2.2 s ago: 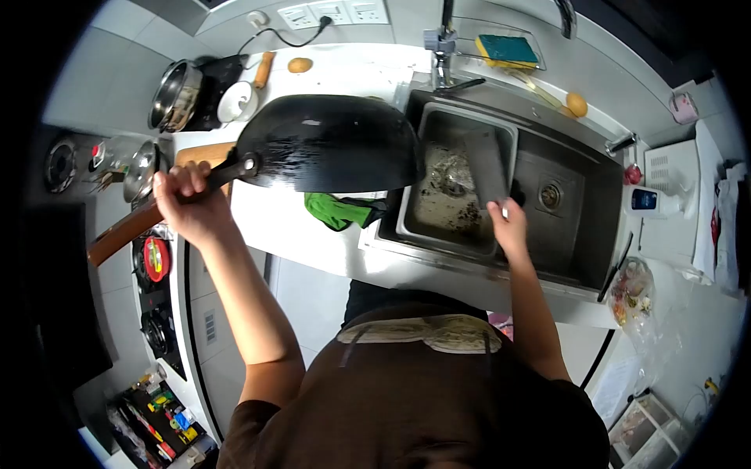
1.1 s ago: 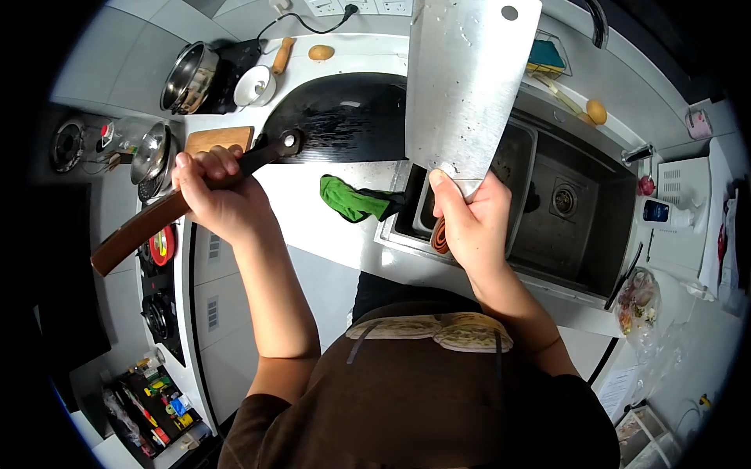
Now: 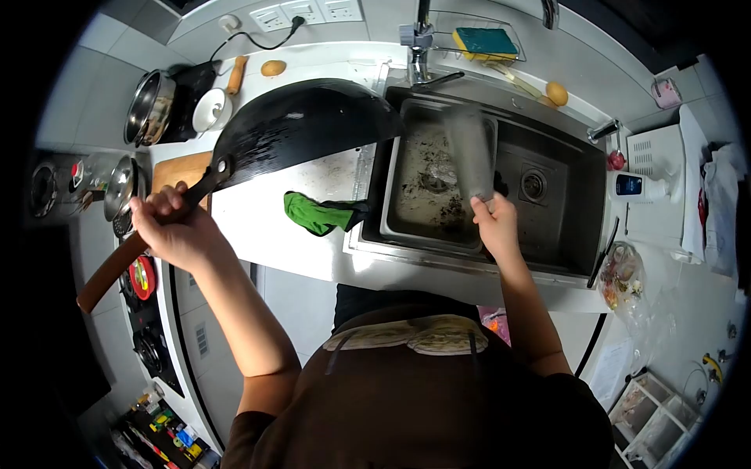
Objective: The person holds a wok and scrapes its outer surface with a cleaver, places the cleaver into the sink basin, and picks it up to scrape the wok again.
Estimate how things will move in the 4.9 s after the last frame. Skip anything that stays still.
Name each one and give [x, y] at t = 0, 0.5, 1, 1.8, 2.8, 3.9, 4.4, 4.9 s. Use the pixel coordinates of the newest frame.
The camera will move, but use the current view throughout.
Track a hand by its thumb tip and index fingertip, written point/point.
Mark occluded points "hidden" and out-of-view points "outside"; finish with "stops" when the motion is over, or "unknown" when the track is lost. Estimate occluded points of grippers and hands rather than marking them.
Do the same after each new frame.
black wok with wooden handle: [299, 127] [317, 131] [317, 133] [301, 154] [296, 148] stops
steel cleaver with striped wooden handle: [471, 159] [433, 157] [437, 148] [451, 95] [416, 99] [416, 105] [413, 104] [416, 98]
left hand: [133, 203]/[155, 214] [134, 198]/[161, 213] [133, 199]/[161, 219] [135, 219]/[160, 235] [131, 212]/[153, 225] [133, 214]/[155, 231] stops
right hand: [472, 199]/[475, 204] [439, 185]/[450, 175] [439, 176]/[439, 177] [428, 157]/[427, 156] [400, 162]/[400, 161] [395, 172]/[395, 172] [396, 171]/[396, 171] [396, 160]/[397, 164]

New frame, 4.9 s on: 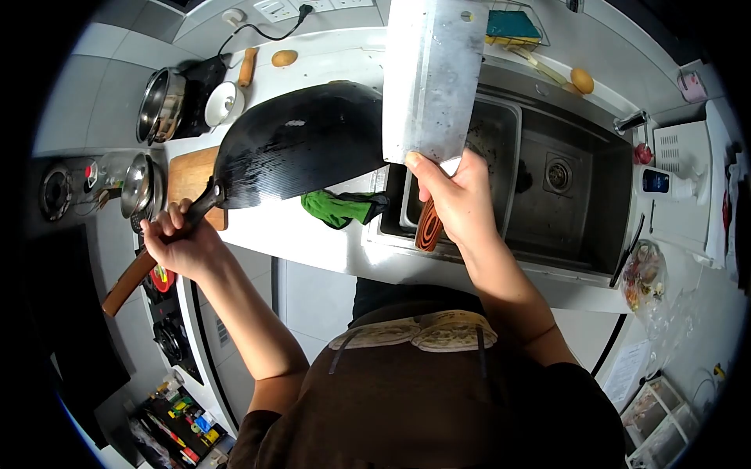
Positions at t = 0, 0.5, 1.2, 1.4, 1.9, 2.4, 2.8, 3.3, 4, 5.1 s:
steel cleaver with striped wooden handle: [431, 88] [428, 91] [423, 92] [433, 89] [420, 90] [428, 92] [427, 91] [423, 91] [411, 92] [422, 93]

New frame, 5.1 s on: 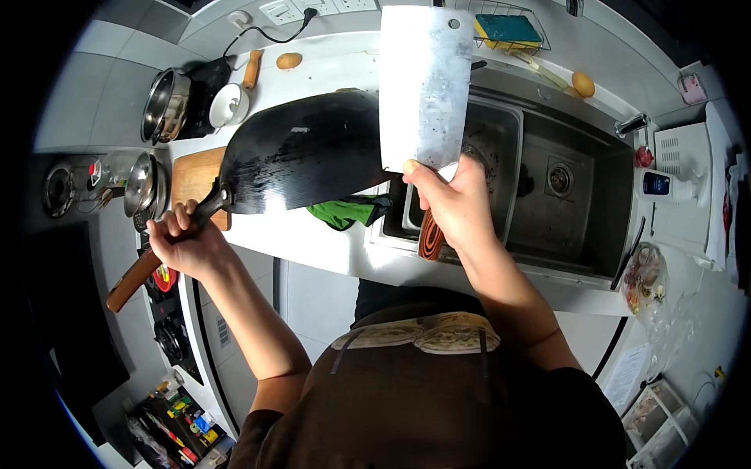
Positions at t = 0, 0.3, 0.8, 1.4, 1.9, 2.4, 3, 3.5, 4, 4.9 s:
steel cleaver with striped wooden handle: [425, 96] [429, 95] [420, 98] [416, 97] [406, 94] [418, 93] [408, 93] [405, 94] [392, 92] [388, 96]
right hand: [408, 166]/[408, 168] [410, 165]/[409, 164] [404, 167]/[405, 166] [402, 166]/[404, 170] [394, 169]/[396, 168] [400, 166]/[401, 167] [393, 168]/[395, 165] [390, 171]/[392, 165] [380, 164]/[382, 165] [379, 171]/[381, 166]

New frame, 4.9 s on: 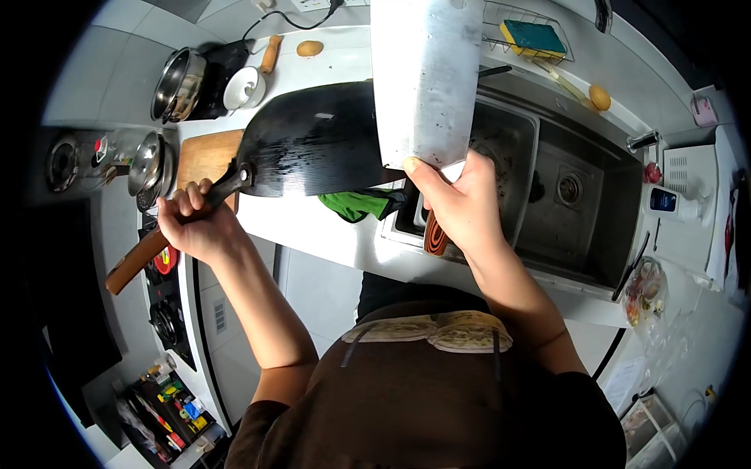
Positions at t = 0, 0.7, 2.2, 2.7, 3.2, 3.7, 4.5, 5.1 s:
black wok with wooden handle: [326, 141] [325, 141] [324, 142] [323, 143] [320, 145] [316, 139] [290, 136] [282, 138]
steel cleaver with striped wooden handle: [426, 89] [429, 89] [413, 85] [400, 89] [400, 89] [419, 83] [333, 76] [329, 82]
left hand: [159, 200]/[179, 216] [158, 201]/[179, 219] [158, 199]/[181, 215] [159, 200]/[180, 217] [158, 200]/[180, 217] [158, 198]/[178, 214] [153, 179]/[170, 191] [152, 173]/[169, 189]
right hand: [411, 163]/[413, 159] [409, 161]/[412, 162] [401, 166]/[405, 164] [394, 169]/[397, 163] [392, 169]/[394, 163] [406, 172]/[410, 156] [370, 167]/[375, 151] [370, 165]/[375, 152]

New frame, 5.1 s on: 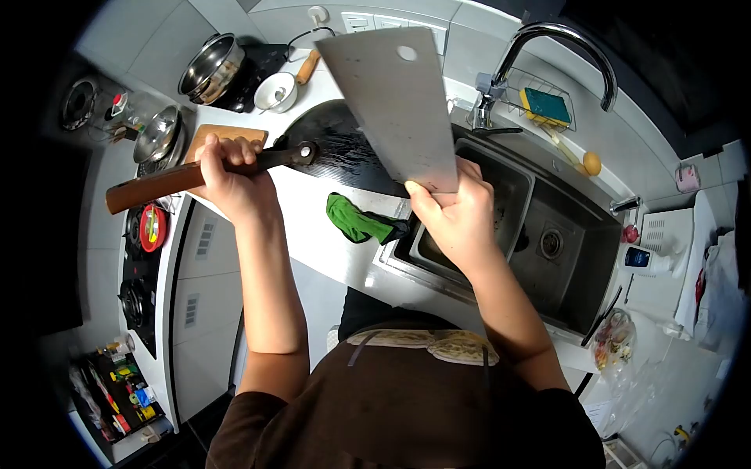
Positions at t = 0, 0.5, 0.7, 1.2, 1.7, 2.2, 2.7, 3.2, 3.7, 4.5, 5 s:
black wok with wooden handle: [343, 147] [344, 146] [354, 142] [357, 142] [355, 141] [354, 143] [353, 143] stops
steel cleaver with striped wooden handle: [399, 113] [405, 105] [479, 111] [463, 123] [454, 122] [447, 124] [448, 117] [440, 115] [432, 118] [437, 118] [440, 120]
right hand: [415, 187]/[421, 178] [415, 183]/[424, 176] [439, 182]/[440, 179] [430, 187]/[432, 185] [426, 187]/[428, 178] [422, 192]/[425, 178] [417, 189]/[421, 185] [415, 190]/[418, 180] stops

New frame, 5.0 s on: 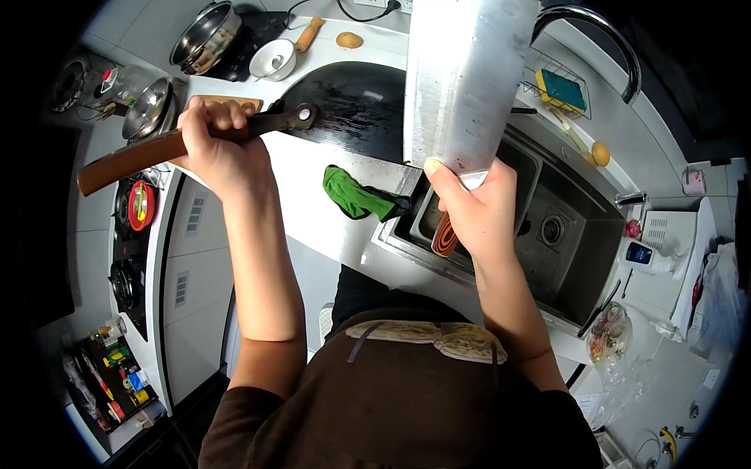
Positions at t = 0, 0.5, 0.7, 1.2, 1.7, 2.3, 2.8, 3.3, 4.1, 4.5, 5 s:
black wok with wooden handle: [357, 111] [354, 110] [353, 110] [350, 116] [350, 116] [351, 117] [350, 115] hidden hidden [343, 116] [337, 118]
steel cleaver with striped wooden handle: [465, 89] [475, 90] [472, 90] [463, 92] [466, 91] [464, 94] [468, 91] [443, 88] [437, 91] [447, 88] [430, 84]
right hand: [433, 166]/[434, 152] [440, 162]/[443, 162] [437, 162]/[439, 161] [432, 166]/[434, 168] [434, 165]/[434, 164] [430, 168]/[433, 167] [426, 170]/[427, 164] [415, 164]/[419, 153] [414, 170]/[416, 159] [416, 166]/[419, 159] [405, 165]/[413, 153]

